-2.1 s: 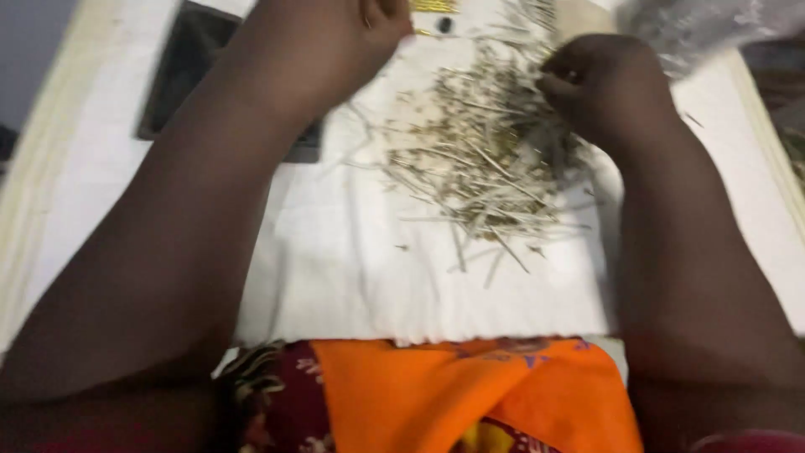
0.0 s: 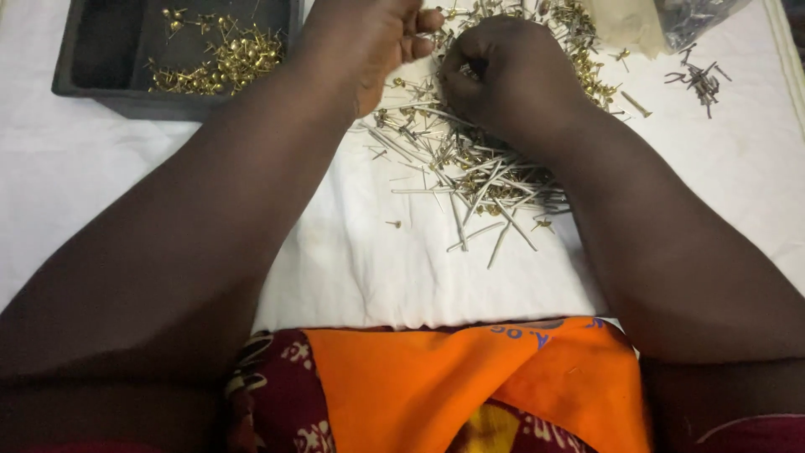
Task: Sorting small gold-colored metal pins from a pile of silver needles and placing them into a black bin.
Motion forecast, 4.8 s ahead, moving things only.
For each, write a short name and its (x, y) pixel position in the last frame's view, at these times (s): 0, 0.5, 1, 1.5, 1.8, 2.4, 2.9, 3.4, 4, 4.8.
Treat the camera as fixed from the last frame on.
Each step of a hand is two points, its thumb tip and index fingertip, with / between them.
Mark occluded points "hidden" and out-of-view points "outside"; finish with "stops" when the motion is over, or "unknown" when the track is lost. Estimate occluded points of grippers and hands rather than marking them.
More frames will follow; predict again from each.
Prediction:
left hand: (421, 10)/(422, 3) (421, 80)/(426, 74) (444, 30)/(447, 36) (416, 48)/(422, 62) (386, 82)/(405, 101) (436, 40)/(429, 52) (398, 58)/(390, 75) (359, 88)/(365, 102) (434, 50)/(411, 61) (383, 104)/(372, 95)
right hand: (454, 72)/(450, 77) (506, 27)/(521, 37) (531, 31)/(515, 33) (446, 107)/(452, 112) (491, 51)/(497, 56) (446, 103)/(438, 90) (439, 100)/(441, 106) (452, 96)/(441, 102) (489, 56)/(482, 55) (433, 109)/(441, 113)

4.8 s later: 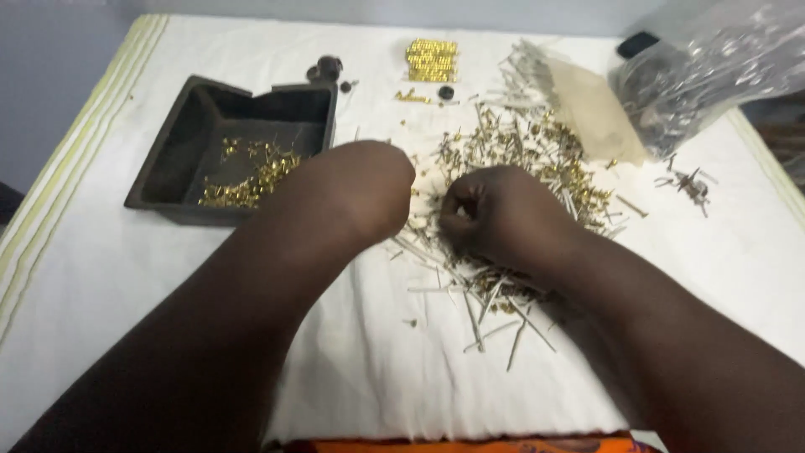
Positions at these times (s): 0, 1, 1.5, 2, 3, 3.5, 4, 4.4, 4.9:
bunch of small gold pins: (463, 210) (485, 195) (496, 186) (504, 179) (521, 162) hidden hidden hidden hidden
left hand: (396, 215)/(387, 206) (446, 182)/(427, 188) (408, 205)/(409, 210) (423, 252)/(409, 256) (386, 173)/(394, 176) (417, 143)/(425, 149) (450, 189)/(448, 203) (470, 183)/(454, 195) (467, 188)/(465, 188)
right hand: (440, 219)/(448, 221) (448, 205)/(450, 200) (475, 194)/(471, 183) (420, 259)/(420, 262) (540, 153)/(524, 142) (474, 178)/(479, 194) (471, 194)/(470, 199) (466, 202)/(479, 217) (472, 200)/(486, 207)

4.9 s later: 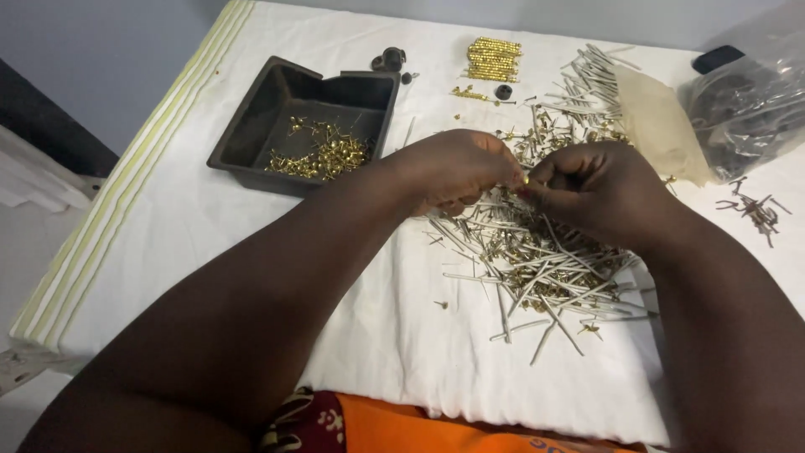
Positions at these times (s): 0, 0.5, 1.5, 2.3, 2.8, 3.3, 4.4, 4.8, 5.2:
left hand: (517, 181)/(514, 180) (503, 207)/(529, 203) (353, 108)/(338, 103) (443, 185)/(456, 200) (479, 187)/(484, 193) (495, 160)/(500, 160) (502, 205)/(508, 206) (529, 162)/(517, 184) (519, 219)/(515, 206)
right hand: (520, 193)/(533, 202) (543, 171)/(539, 174) (541, 174)/(552, 177) (489, 201)/(487, 194) (491, 196)/(505, 196) (520, 210)/(523, 204) (549, 201)/(552, 212) (544, 194)/(544, 200) (544, 208)/(562, 220)

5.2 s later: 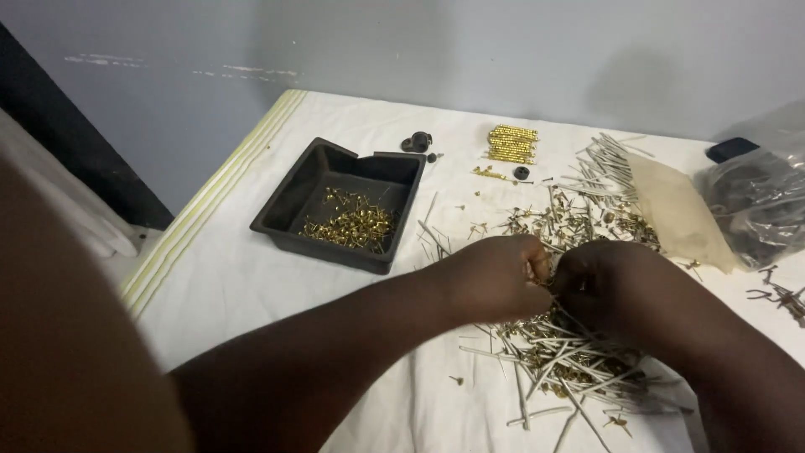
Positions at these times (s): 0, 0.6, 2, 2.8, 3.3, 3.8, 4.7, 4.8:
left hand: (541, 301)/(536, 287) (528, 269)/(525, 282) (539, 256)/(541, 261) (557, 253)/(552, 249) (534, 312)/(526, 318) (531, 287)/(522, 293) (398, 167)/(396, 175) (384, 187)/(376, 195)
right hand: (567, 291)/(585, 304) (568, 289)/(580, 294) (554, 260)/(558, 261) (560, 253)/(560, 251) (565, 254)/(570, 249) (560, 322)/(574, 306) (568, 326)/(562, 322) (567, 329)/(563, 319)

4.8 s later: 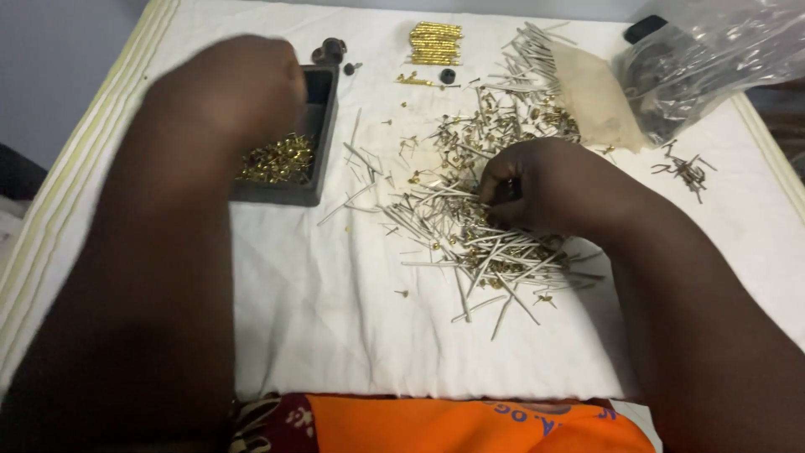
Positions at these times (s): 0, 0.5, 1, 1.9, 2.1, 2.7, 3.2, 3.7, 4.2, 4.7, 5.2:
left hand: (287, 99)/(282, 111) (455, 200)/(461, 209) (437, 187)/(444, 197) (469, 194)/(460, 194) (461, 241)/(446, 245) (433, 118)/(429, 122) (433, 166)/(426, 167) (434, 151)/(429, 161) (418, 165)/(419, 172) (416, 160)/(418, 165) (384, 172)/(394, 179)
right hand: (495, 222)/(490, 214) (490, 223)/(501, 217) (490, 215)/(493, 213) (506, 168)/(504, 167) (474, 222)/(477, 217) (460, 204)/(465, 213) (542, 117)/(535, 121) (453, 152)/(456, 153) (517, 120)/(509, 125) (489, 141)/(506, 151) (533, 137)/(549, 143)

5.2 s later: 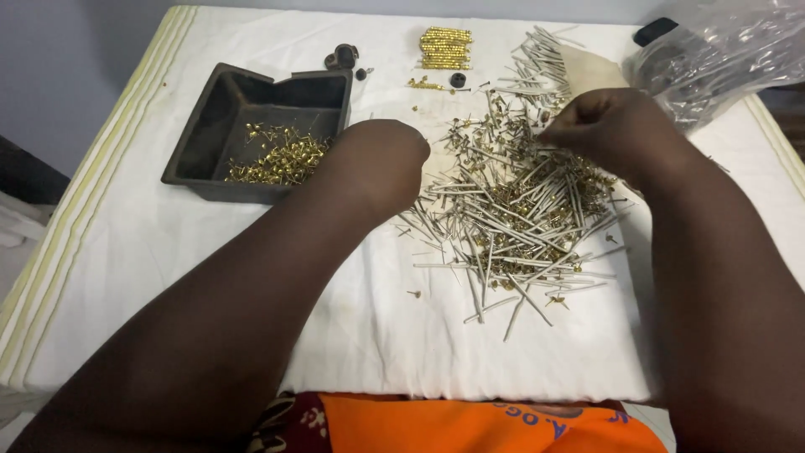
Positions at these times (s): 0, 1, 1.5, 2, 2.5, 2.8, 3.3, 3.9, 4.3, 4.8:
bunch of small gold pins: hidden (470, 193) (464, 197) (468, 185) (462, 178) (469, 187) (483, 206) (374, 123) hidden hidden
left hand: (391, 175)/(400, 182) (482, 203)/(486, 204) (476, 210)/(475, 215) (476, 189)/(473, 196) (478, 189)/(471, 198) (485, 184)/(490, 186) (474, 219)/(505, 204) (425, 71)/(402, 125) (363, 89)/(375, 98) (440, 175)/(452, 188)
right hand: (537, 140)/(554, 145) (529, 212)/(541, 209) (515, 220)/(523, 214) (511, 217)/(521, 212) (524, 174)/(529, 177) (500, 164)/(508, 163) (569, 120)/(534, 152) (522, 195)/(523, 197) (510, 204)/(513, 206) (494, 185)/(505, 179)

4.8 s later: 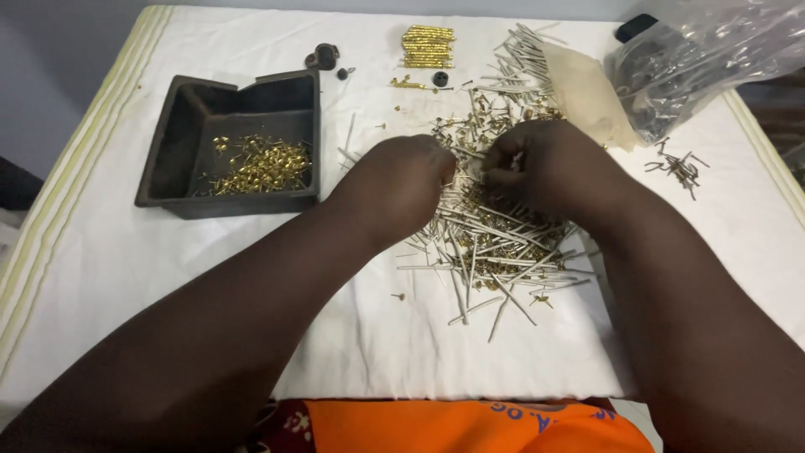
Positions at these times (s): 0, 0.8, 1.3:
left hand: (427, 173)/(440, 186) (443, 175)/(457, 186) (419, 173)/(424, 185)
right hand: (482, 183)/(493, 176) (479, 185)/(494, 181) (443, 198)/(451, 191)

